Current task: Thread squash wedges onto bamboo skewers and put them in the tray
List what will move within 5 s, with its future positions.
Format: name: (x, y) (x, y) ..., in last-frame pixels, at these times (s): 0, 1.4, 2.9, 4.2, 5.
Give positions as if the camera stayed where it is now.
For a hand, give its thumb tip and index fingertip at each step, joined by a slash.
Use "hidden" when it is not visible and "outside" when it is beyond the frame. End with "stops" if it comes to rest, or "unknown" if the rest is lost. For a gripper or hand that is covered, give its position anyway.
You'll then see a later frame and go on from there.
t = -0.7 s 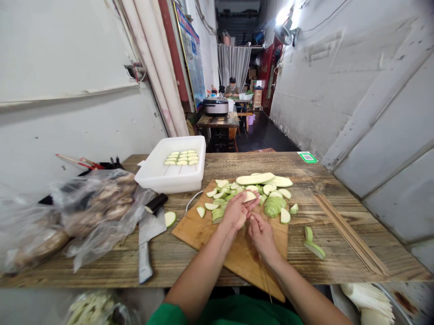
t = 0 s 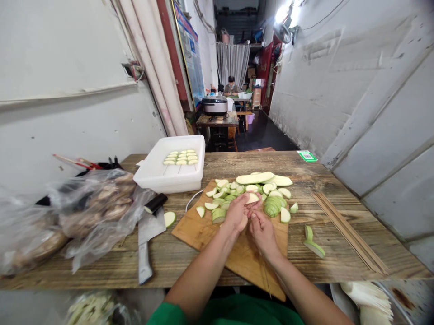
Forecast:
bamboo skewer: (260, 251) (263, 239) (261, 237) stops
large half-moon squash wedge: (252, 198) (259, 203) (248, 212) stops
left hand: (251, 194)/(254, 194) (259, 199)/(262, 199) (231, 183)/(231, 182) (229, 185)/(228, 185) (233, 186)/(232, 187)

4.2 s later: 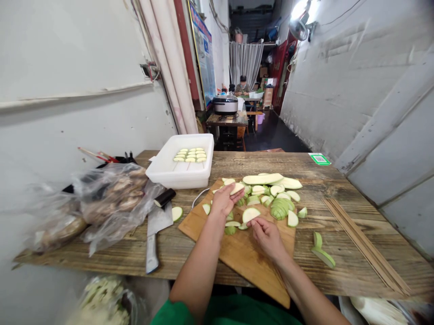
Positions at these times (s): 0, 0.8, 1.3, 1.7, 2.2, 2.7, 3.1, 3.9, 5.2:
pale tapered squash wedge: (237, 188) (240, 190) (241, 192) (242, 193) (243, 194) (244, 194) (246, 195) (243, 193) (247, 196)
left hand: (235, 184)/(235, 184) (239, 186)/(239, 186) (240, 185)/(239, 186) (241, 187)/(240, 189) (242, 187)/(241, 188) (243, 188)/(242, 189) (244, 190)/(244, 190) (241, 188)/(240, 189) (246, 191)/(245, 191)

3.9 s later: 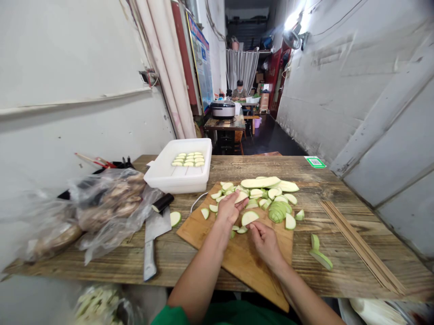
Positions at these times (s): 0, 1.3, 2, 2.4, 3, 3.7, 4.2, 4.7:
pale tapered squash wedge: (241, 197) (245, 199) (252, 198) (212, 185) (184, 206) stops
left hand: (239, 192)/(239, 192) (244, 194)/(244, 195) (250, 193)/(250, 196) (206, 181)/(209, 182) (209, 212)/(211, 201) (214, 199)/(216, 196) (213, 227)/(213, 222) (211, 213)/(215, 208)
right hand: (251, 226)/(247, 232) (253, 223)/(247, 227) (256, 219)/(251, 227) (253, 225)/(248, 228) (256, 221)/(251, 224) (255, 222)/(250, 226) stops

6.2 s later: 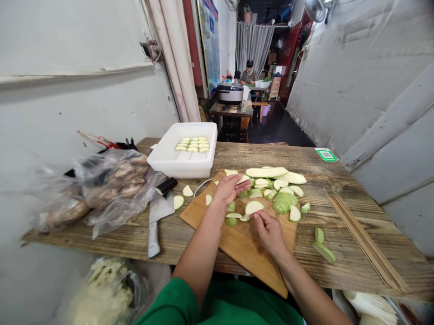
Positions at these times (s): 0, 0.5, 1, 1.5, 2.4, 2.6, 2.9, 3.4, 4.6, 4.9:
thin green-skinned squash wedge: (243, 179) (244, 179) (246, 182) (248, 183) (251, 182) (252, 183) (252, 183) (253, 183) (255, 185) (256, 186)
left hand: (242, 175)/(243, 176) (243, 176)/(246, 175) (245, 177)/(247, 177) (247, 179)/(248, 178) (249, 180)/(250, 179) (251, 180)/(251, 180) (250, 180)/(251, 179) (252, 179)/(252, 179) (254, 182)/(254, 182) (254, 184)/(254, 183)

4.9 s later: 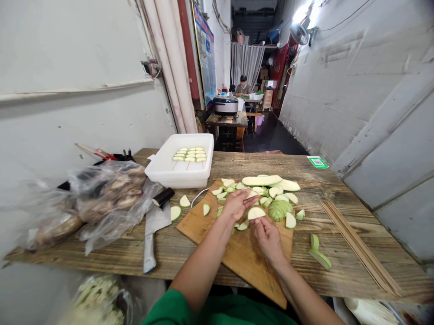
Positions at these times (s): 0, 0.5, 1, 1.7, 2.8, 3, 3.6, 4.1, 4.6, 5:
large half-moon squash wedge: (256, 213) (258, 210) (261, 207) (263, 208) (262, 208) (262, 208) (261, 208) (261, 209) (256, 213) (253, 213)
green-skinned squash wedge: hidden hidden hidden (228, 218) (228, 218) (228, 218) (228, 217) (229, 220) (241, 180) (240, 185)
left hand: (250, 192)/(250, 191) (257, 194)/(256, 193) (244, 184)/(247, 182) (223, 220)/(226, 216) (225, 223)/(229, 216) (225, 223)/(229, 215) (225, 225)/(232, 217) (227, 225)/(230, 217) (239, 179)/(238, 178) (239, 182)/(239, 182)
right hand: (256, 219)/(251, 224) (258, 217)/(253, 222) (261, 215)/(256, 217) (263, 215)/(257, 218) (262, 216)/(256, 219) (262, 216)/(256, 218) (261, 216)/(256, 218) (262, 217)/(256, 219) (257, 221)/(251, 225) (255, 221)/(248, 225)

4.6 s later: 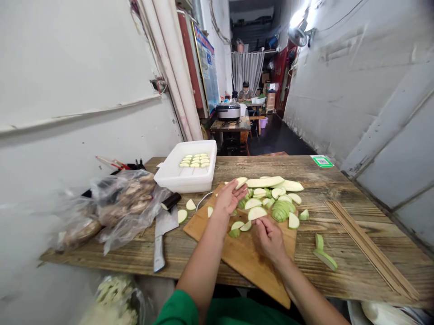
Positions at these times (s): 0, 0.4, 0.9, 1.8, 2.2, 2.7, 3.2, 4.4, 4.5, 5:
large half-moon squash wedge: (257, 213) (254, 213) (254, 214) (253, 215) (254, 214) (255, 214) (257, 213) (257, 203) (261, 204) (263, 204)
green-skinned squash wedge: (241, 182) (241, 186) (242, 187) (242, 190) (243, 190) (247, 192) (248, 194) (256, 193) stops
left hand: (239, 181)/(238, 180) (239, 184)/(240, 184) (241, 184)/(241, 186) (243, 185)/(242, 187) (244, 186)/(243, 188) (248, 188)/(246, 191) (251, 190)/(249, 192) (252, 187)/(254, 190) (259, 192)/(262, 195) (264, 196)/(265, 200)

